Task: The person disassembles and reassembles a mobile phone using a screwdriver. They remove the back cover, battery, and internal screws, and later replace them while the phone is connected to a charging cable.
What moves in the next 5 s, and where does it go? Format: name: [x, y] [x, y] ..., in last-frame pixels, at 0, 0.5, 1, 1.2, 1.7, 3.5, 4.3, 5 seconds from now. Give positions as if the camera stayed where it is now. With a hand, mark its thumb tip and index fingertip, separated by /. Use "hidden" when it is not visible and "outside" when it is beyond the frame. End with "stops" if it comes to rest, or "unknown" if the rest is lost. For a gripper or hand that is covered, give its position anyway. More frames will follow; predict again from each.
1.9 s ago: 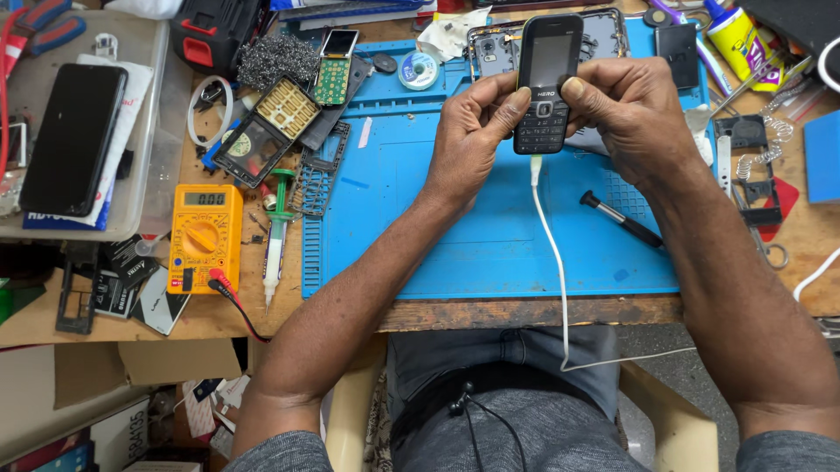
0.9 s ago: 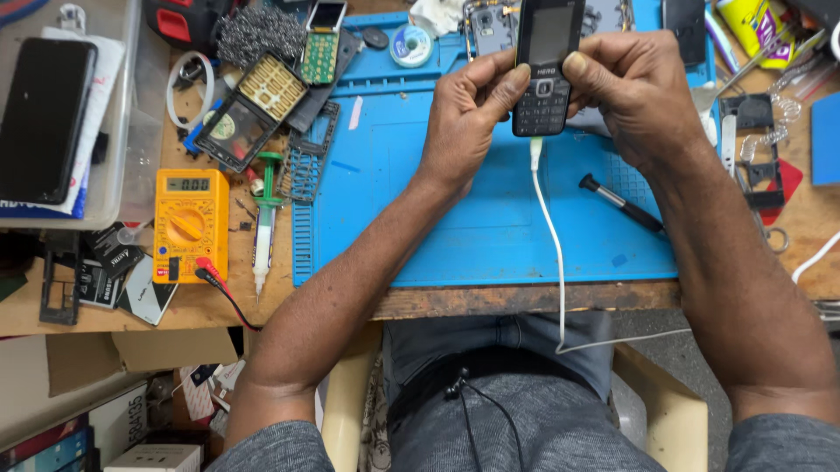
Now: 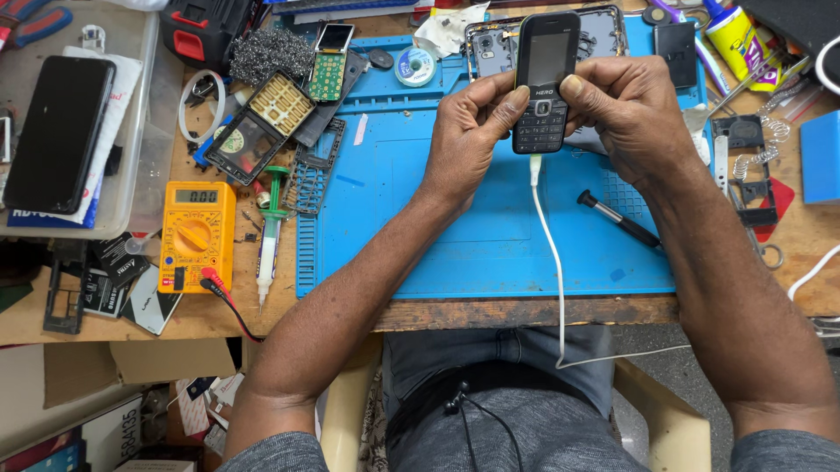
right hand: [566, 87]/[551, 93] [563, 79]/[548, 89] outside outside outside outside [562, 107]/[543, 96] [559, 113]/[544, 100]

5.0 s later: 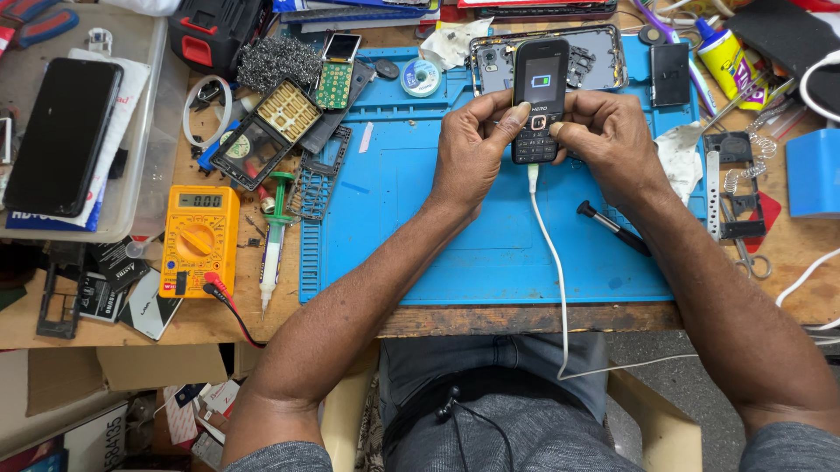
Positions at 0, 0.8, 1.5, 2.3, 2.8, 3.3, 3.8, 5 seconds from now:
right hand: [553, 130]/[539, 117] [558, 131]/[540, 124] [556, 134]/[540, 126] [571, 108]/[551, 101] [561, 109]/[546, 112] [559, 112]/[542, 115] [559, 108]/[545, 115] [567, 108]/[549, 111]

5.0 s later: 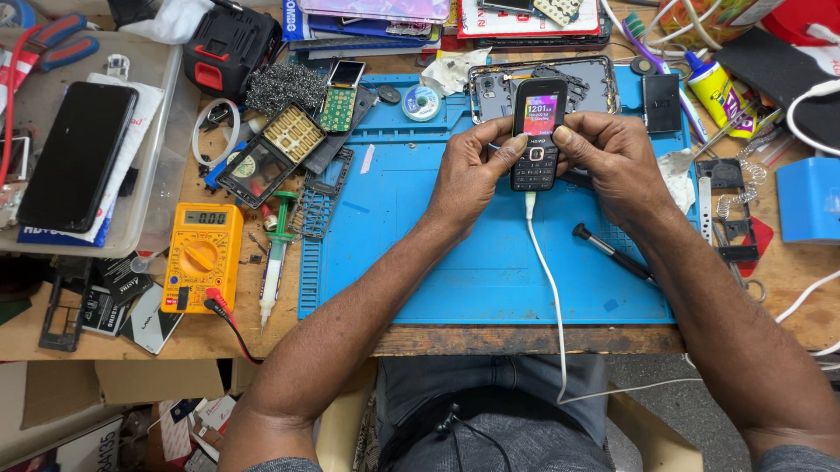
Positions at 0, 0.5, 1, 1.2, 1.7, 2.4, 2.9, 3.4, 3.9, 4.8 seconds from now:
black and lime-green keypad phone: [538, 134] [538, 135] [537, 135] [537, 135] [538, 136] [539, 135] [538, 137] [485, 144] [488, 132] [494, 135]
black phone back cover: [575, 178] [575, 178] [575, 178] [575, 178] [575, 178] [575, 178] [575, 178] [575, 178] [612, 125] [492, 137]
left hand: [525, 141]/[532, 123] [525, 141]/[533, 122] [524, 142]/[532, 123] [524, 142]/[532, 123] [525, 142]/[534, 122] [526, 143]/[533, 124] [526, 141]/[535, 119] [475, 122]/[497, 109] [452, 106]/[494, 92] [490, 114]/[503, 96]
right hand: [557, 134]/[541, 136] [558, 135]/[541, 135] [558, 135]/[541, 134] [558, 134]/[541, 136] [557, 135]/[541, 135] [558, 135]/[542, 136] [556, 134]/[542, 135] [560, 129]/[553, 119] [615, 127]/[610, 100] [509, 139]/[495, 78]

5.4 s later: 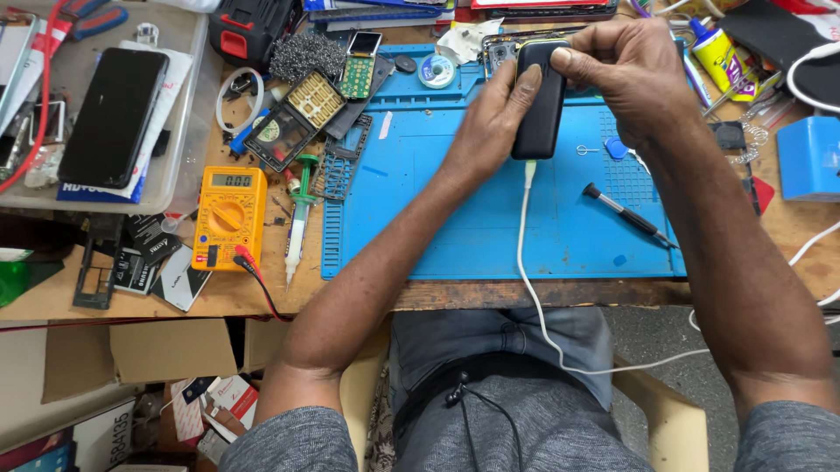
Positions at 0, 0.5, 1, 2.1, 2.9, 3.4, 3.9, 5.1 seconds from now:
black and lime-green keypad phone: [539, 98] [561, 71] [535, 217] [565, 42] [556, 55] [528, 45] [529, 49] [535, 61]
black phone back cover: [539, 100] [572, 71] hidden hidden hidden hidden hidden hidden
white charging cable: [539, 309] [539, 309] [539, 309] [539, 309] [539, 309] [574, 266] [575, 275] [575, 275]
left hand: [538, 72]/[545, 73] [523, 56]/[538, 21] [545, 95]/[550, 80] [545, 88]/[547, 66] [535, 85]/[541, 61] [518, 64]/[520, 45] [520, 68]/[519, 50] [525, 74]/[525, 57]
right hand: [554, 62]/[557, 62] [585, 74]/[566, 59] [552, 117]/[528, 139] [585, 74]/[569, 56] [572, 88]/[561, 69] [539, 120]/[538, 129] [552, 100]/[545, 102] [555, 103]/[548, 99]

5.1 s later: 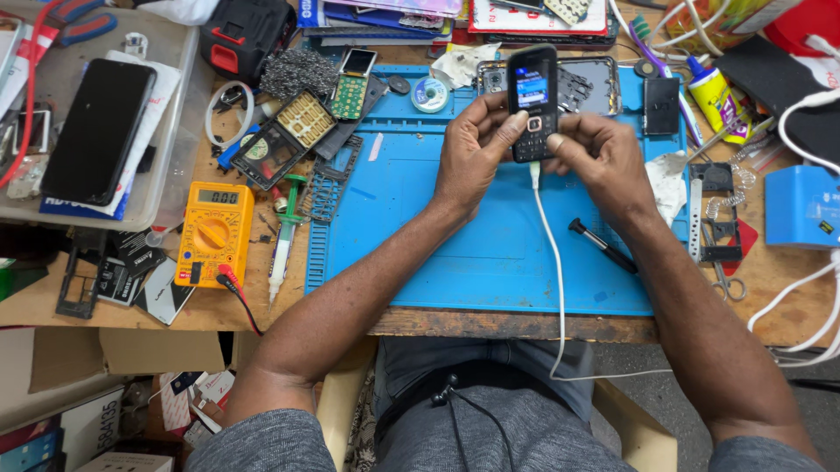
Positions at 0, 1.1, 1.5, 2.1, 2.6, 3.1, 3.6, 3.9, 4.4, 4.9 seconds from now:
black and lime-green keypad phone: [533, 104] [514, 101] [518, 100] [513, 99] [507, 96] [449, 63] [485, 114] [506, 126] [509, 133] [527, 137]
white charging cable: [562, 319] [557, 320] [558, 320] [557, 319] [555, 319] [572, 313] [639, 332] [628, 345] stops
left hand: [522, 117]/[523, 99] [526, 123]/[502, 81] [526, 131]/[501, 78] [500, 102]/[502, 81] [498, 102]/[497, 87] [428, 61]/[436, 51] [472, 89]/[476, 63] [495, 104]/[496, 76] [504, 109]/[501, 83] [530, 117]/[518, 85]
right hand: [550, 146]/[544, 140] [519, 173]/[520, 175] [520, 174]/[520, 176] [520, 172]/[517, 175] [521, 166]/[518, 174] [575, 131]/[572, 113] [648, 138]/[647, 126] [526, 172]/[522, 151] [522, 179]/[519, 156] [544, 193]/[559, 124]

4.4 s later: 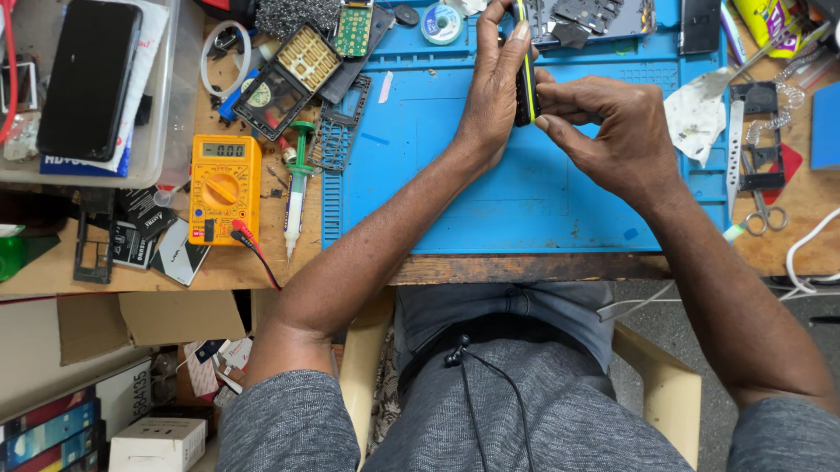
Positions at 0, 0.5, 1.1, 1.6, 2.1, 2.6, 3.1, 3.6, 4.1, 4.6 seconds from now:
black and lime-green keypad phone: [525, 63] [546, 66] [552, 65] [559, 87] [564, 100] [552, 84] [543, 79] [507, 139] [510, 140] [517, 144]
black phone back cover: hidden [560, 67] [566, 66] [651, 40] [685, 90] stops
phone battery: hidden hidden hidden [561, 94] [563, 111] [577, 116] [634, 134] [626, 134] [670, 112] [674, 106]
black precision screwdriver: [644, 193] [644, 193] [644, 193] [644, 193] [644, 193] [644, 193] [644, 193] [695, 112] [712, 87] [601, 127]
left hand: [519, 33]/[514, 1] [550, 41]/[535, 1] [548, 44]/[540, 5] [547, 51]/[566, 12] [557, 54]/[597, 29] [541, 47]/[566, 21] [528, 96]/[531, 33] [488, 172]/[497, 110] [492, 171]/[498, 111] [497, 171]/[503, 110]
right hand: [541, 119]/[537, 91] [566, 134]/[587, 45] [587, 124]/[592, 57] [687, 70]/[682, 27] [603, 111]/[602, 63] [600, 124]/[604, 88] [632, 179]/[645, 153] [675, 138]/[683, 114] [675, 110]/[698, 92] [576, 136]/[608, 94]

